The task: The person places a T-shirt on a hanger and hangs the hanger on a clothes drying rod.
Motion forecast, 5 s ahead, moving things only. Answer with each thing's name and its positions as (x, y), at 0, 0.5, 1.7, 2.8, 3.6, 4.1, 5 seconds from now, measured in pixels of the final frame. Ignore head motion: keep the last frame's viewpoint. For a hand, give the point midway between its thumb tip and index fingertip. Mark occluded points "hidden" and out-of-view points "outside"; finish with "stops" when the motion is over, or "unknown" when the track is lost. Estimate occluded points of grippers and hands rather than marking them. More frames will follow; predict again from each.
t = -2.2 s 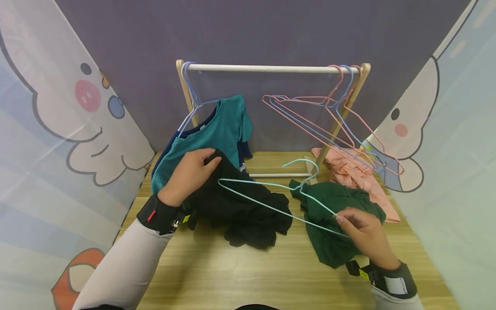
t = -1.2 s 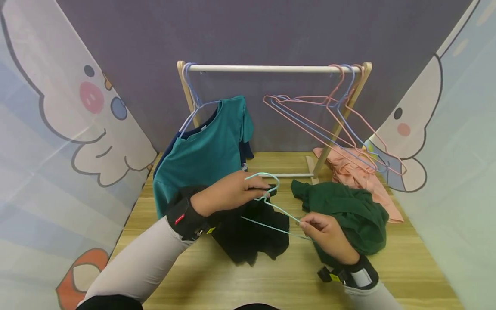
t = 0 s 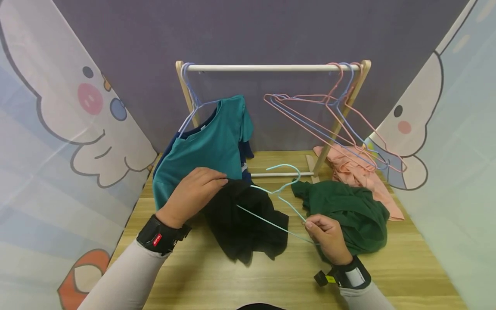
mint green hanger: (271, 201) (268, 207) (262, 206) (250, 171) (239, 169) (235, 172) (247, 184)
black T-shirt: (244, 220) (244, 220) (244, 224) (245, 219) (243, 217) (251, 210) (254, 217)
left hand: (222, 187) (237, 185) (255, 203) (240, 172) (232, 172) (229, 175) (242, 192)
right hand: (308, 229) (306, 232) (304, 227) (279, 199) (277, 185) (309, 171) (301, 171)

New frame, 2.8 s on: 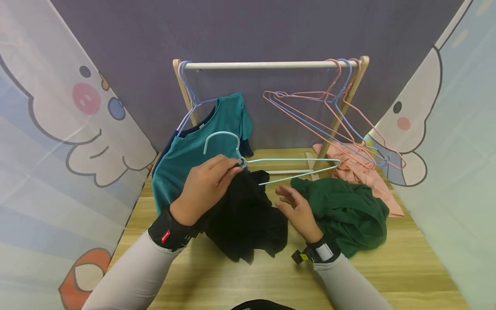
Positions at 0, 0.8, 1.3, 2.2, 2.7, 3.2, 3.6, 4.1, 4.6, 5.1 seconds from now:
mint green hanger: (248, 169) (237, 167) (233, 170) (246, 182) (252, 189) (258, 184) (281, 174) (297, 175) (297, 182) (278, 189)
black T-shirt: (244, 217) (242, 215) (249, 208) (253, 215) (248, 223) (249, 221) (250, 211) (255, 209) (253, 211) (259, 223)
left hand: (238, 170) (231, 170) (227, 173) (241, 191) (247, 195) (234, 189) (205, 180) (197, 186) (184, 173) (237, 190)
right hand: (278, 197) (276, 183) (308, 168) (300, 169) (270, 192) (282, 191) (304, 184) (317, 188) (321, 196) (304, 200)

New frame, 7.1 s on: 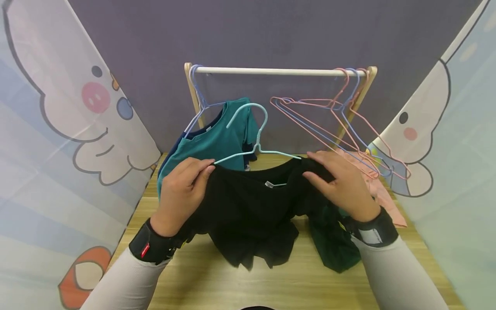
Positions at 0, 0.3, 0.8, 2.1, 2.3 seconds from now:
mint green hanger: (257, 153) (265, 165) (276, 163) (332, 135) (343, 124)
black T-shirt: (256, 207) (256, 215) (259, 212) (278, 181) (296, 172)
teal and navy shirts on hangers: (213, 141) (213, 141) (213, 141) (200, 165) (209, 162)
left hand: (210, 166) (219, 173) (219, 171) (177, 151) (171, 145)
right hand: (311, 161) (310, 179) (320, 180) (356, 187) (361, 183)

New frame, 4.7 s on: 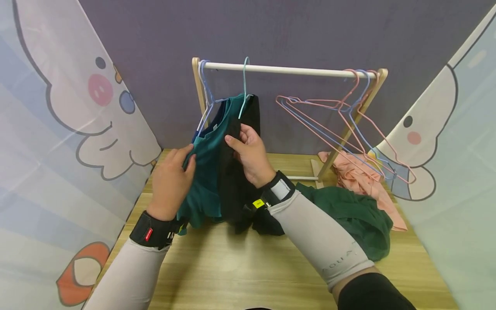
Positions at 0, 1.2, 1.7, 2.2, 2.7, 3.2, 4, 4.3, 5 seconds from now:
dark green T-shirt: (355, 217) (355, 217) (355, 217) (345, 220) (342, 221) (318, 226) (292, 217) (286, 213) (286, 215)
teal and navy shirts on hangers: (206, 164) (205, 163) (206, 162) (206, 159) (206, 160) (206, 158) (207, 143) stops
right hand: (226, 129) (272, 155) (347, 185) (346, 223) (341, 227) (318, 232) (286, 222) (281, 218) (282, 220)

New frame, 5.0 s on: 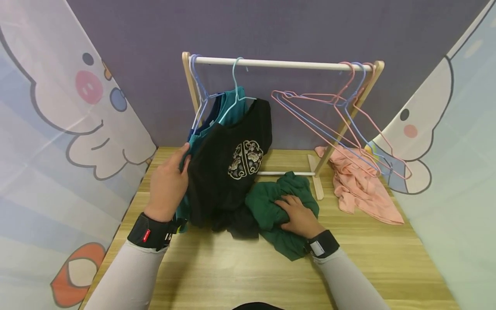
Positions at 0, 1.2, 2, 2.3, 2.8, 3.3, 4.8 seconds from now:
pink hanger: (332, 115) (332, 115) (327, 116) (329, 113) (330, 127) (316, 183) (313, 192)
teal and navy shirts on hangers: (199, 140) (198, 138) (198, 138) (199, 138) (199, 138) (198, 138) (177, 159)
left hand: (183, 150) (182, 150) (182, 151) (183, 151) (183, 151) (182, 151) (275, 210)
right hand: (278, 217) (345, 119) (345, 126) (346, 121) (352, 140) (336, 197) (329, 213)

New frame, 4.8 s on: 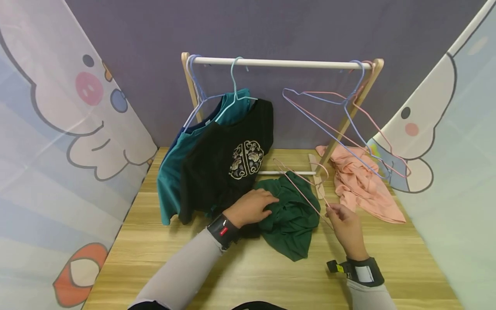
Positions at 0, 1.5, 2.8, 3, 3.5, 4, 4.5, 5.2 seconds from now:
pink hanger: (314, 191) (333, 183) (338, 212) (337, 211) (327, 209) (303, 211) (295, 212) (294, 184)
left hand: (275, 209) (271, 178) (260, 177) (263, 182) (271, 191) (286, 199) (291, 206) (289, 178)
right hand: (330, 212) (359, 210) (370, 230) (366, 228) (352, 224) (323, 224) (314, 224) (324, 218)

